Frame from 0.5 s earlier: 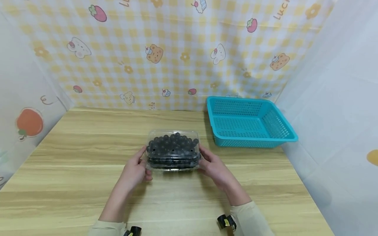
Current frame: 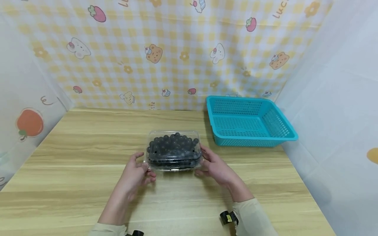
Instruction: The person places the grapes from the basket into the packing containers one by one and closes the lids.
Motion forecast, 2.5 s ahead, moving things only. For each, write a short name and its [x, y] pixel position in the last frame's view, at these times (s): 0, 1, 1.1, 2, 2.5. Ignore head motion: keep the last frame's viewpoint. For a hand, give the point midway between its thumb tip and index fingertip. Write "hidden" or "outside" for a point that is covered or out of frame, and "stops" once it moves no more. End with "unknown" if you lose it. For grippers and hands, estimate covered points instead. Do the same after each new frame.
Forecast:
clear plastic clamshell container of dark grapes: [174, 151] [175, 149] [176, 148] [177, 140] [176, 139]
left hand: [141, 159] [146, 162] [146, 160] [149, 153] [151, 153]
right hand: [198, 153] [198, 164] [198, 162] [198, 156] [198, 154]

